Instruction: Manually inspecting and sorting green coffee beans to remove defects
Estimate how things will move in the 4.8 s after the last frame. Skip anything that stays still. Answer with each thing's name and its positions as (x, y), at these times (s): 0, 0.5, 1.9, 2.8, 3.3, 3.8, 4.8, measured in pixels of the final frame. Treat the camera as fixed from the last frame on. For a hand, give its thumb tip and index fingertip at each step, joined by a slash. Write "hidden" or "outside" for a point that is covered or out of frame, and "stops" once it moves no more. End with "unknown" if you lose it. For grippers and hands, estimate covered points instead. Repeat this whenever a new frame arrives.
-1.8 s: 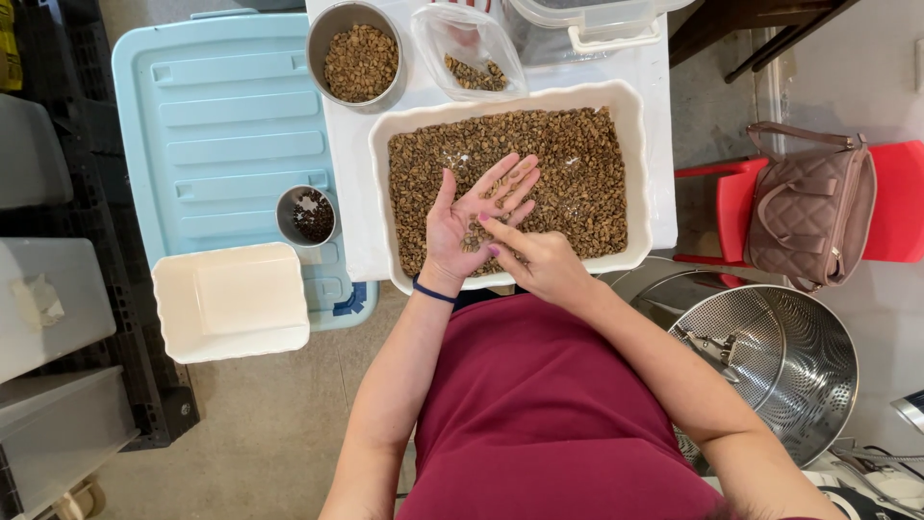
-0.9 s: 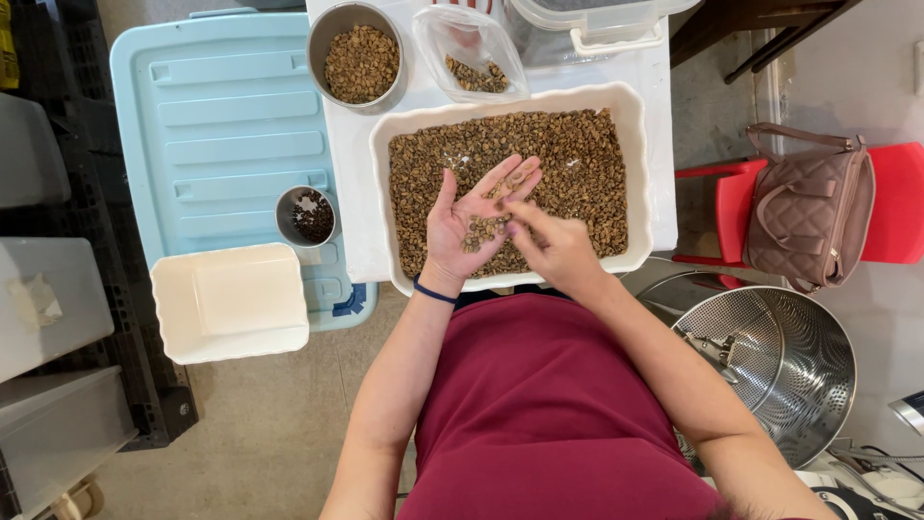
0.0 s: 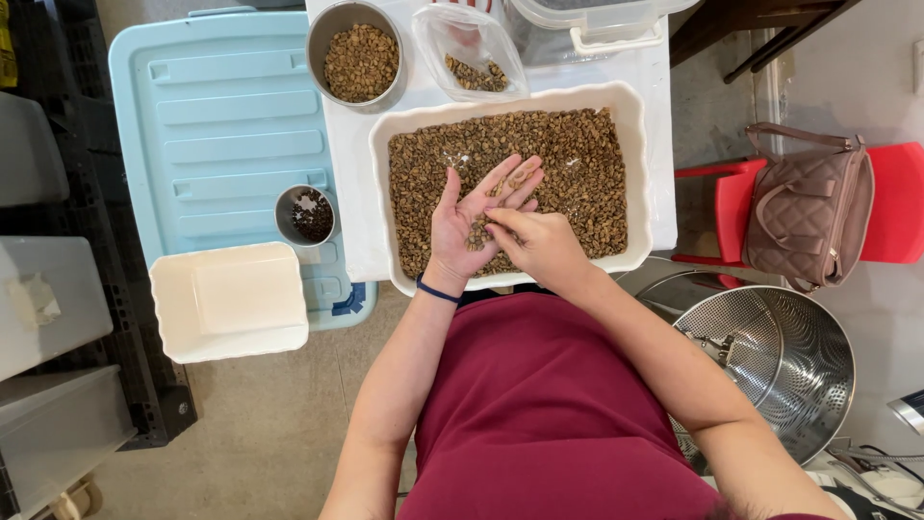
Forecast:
left hand: (445, 168)/(521, 157) (443, 165)/(516, 154) (444, 165)/(519, 160) (448, 170)/(523, 162) (445, 166)/(523, 160) (449, 170)/(520, 167) (452, 174)/(528, 182)
right hand: (492, 224)/(486, 214) (500, 212)/(495, 210) (518, 223)/(515, 229) (516, 199)/(505, 196) (525, 198)/(511, 194) (519, 203)/(502, 198) (536, 195)/(520, 190)

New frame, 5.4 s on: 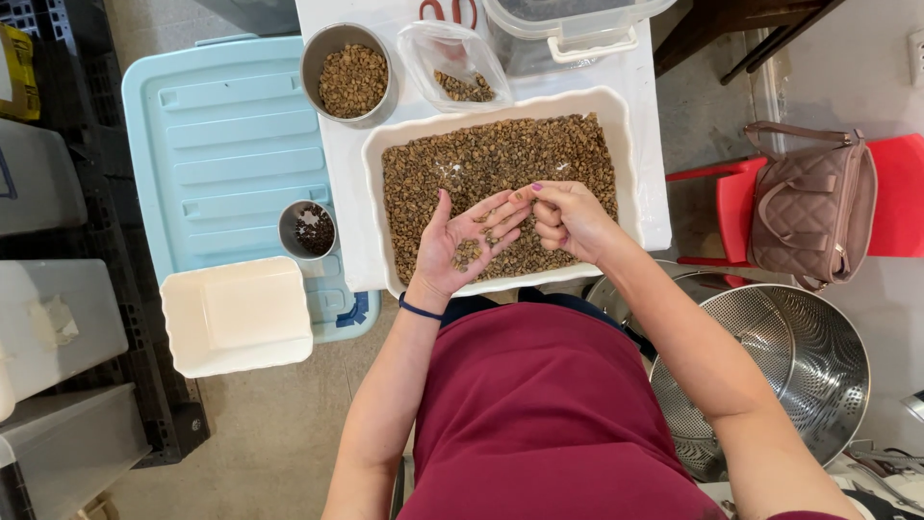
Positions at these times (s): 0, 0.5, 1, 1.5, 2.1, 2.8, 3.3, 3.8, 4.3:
handful of green coffee beans: (472, 246) (471, 245) (469, 242) (468, 239) (462, 234) stops
left hand: (440, 190)/(512, 194) (435, 190)/(511, 191) (431, 185)/(508, 183) (434, 182)/(506, 178) (424, 177)/(500, 170) stops
right hand: (531, 187)/(516, 194) (538, 200)/(533, 205) (515, 223)/(498, 223) (493, 230)/(485, 230) (487, 237)/(473, 232) (493, 213)/(478, 210) (486, 216)/(483, 217) (478, 238)/(462, 230) (470, 238)/(460, 228)

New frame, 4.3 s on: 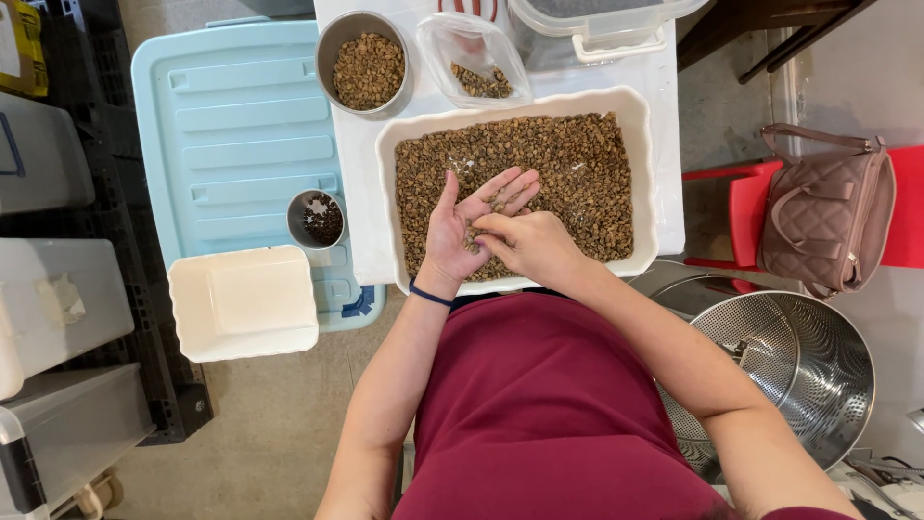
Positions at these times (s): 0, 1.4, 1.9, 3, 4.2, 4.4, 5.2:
handful of green coffee beans: (474, 231) (474, 227) (481, 228) (505, 189) hidden hidden hidden
left hand: (445, 171)/(520, 169) (439, 174)/(514, 169) (445, 180)/(511, 178) (451, 184)/(472, 179) (463, 172)/(474, 167) (467, 178)/(476, 175) (467, 187)/(497, 184)
right hand: (485, 238)/(475, 228) (497, 238)/(479, 233) (496, 231)/(488, 232) (510, 156)/(477, 167) (548, 214)/(544, 185) (524, 235)/(535, 191) (519, 215)/(511, 205)

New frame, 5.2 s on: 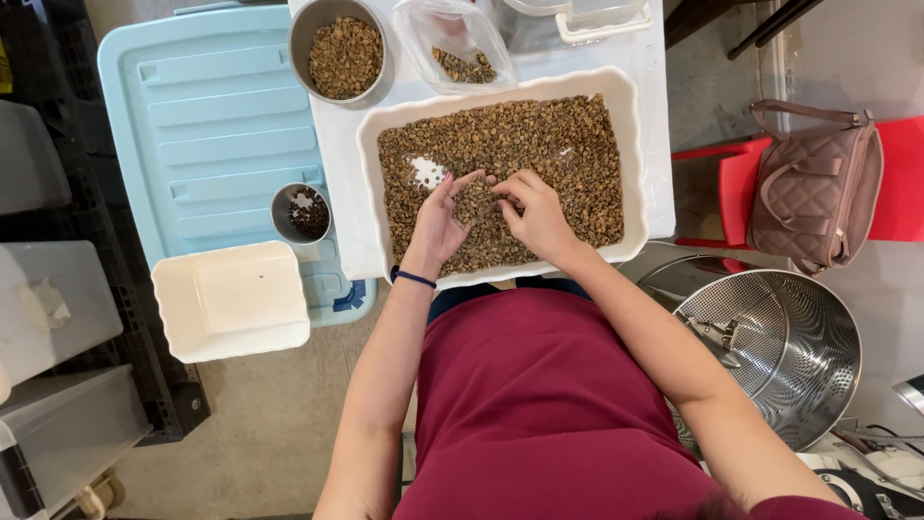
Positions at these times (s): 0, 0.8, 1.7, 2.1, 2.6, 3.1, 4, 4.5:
right hand: (501, 201)/(493, 192) (494, 191)/(484, 185) (489, 194)/(484, 192) (504, 191)/(484, 192) (479, 214)/(469, 214) (482, 222)/(467, 213) (492, 203)/(484, 203) (470, 222)/(458, 215)

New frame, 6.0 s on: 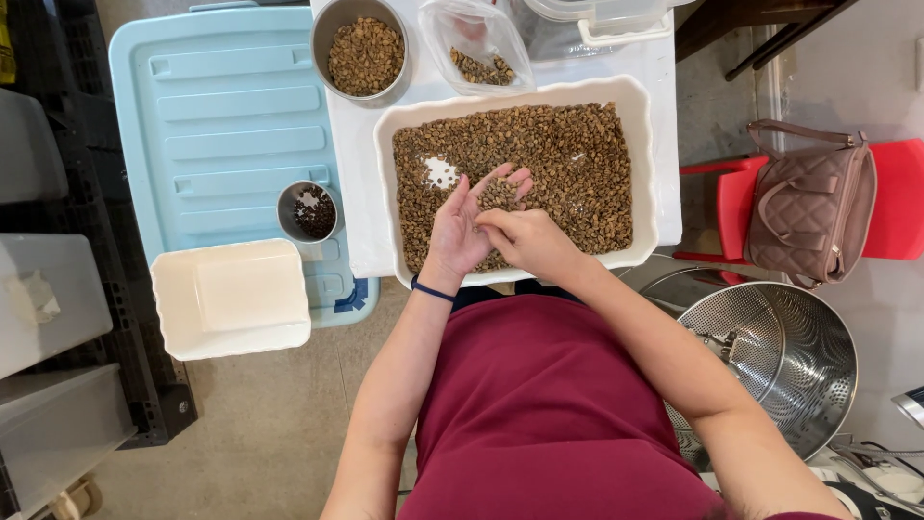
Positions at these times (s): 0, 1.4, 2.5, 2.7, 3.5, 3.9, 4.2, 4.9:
right hand: (486, 228)/(474, 223) (546, 197)/(534, 204) (517, 194)/(505, 191) (514, 188)/(498, 187) (519, 174)/(514, 176) (540, 201)/(523, 209) (522, 209)/(510, 204) (516, 215)/(502, 207)

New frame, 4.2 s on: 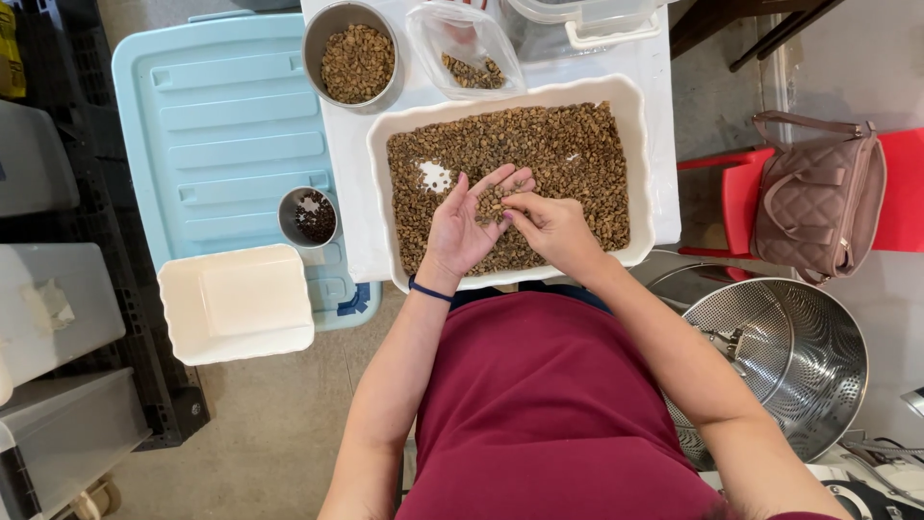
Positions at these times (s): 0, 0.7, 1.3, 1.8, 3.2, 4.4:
right hand: (514, 212)/(501, 207) (508, 218)/(493, 211) (515, 191)/(507, 195) (504, 218)/(490, 198) stops

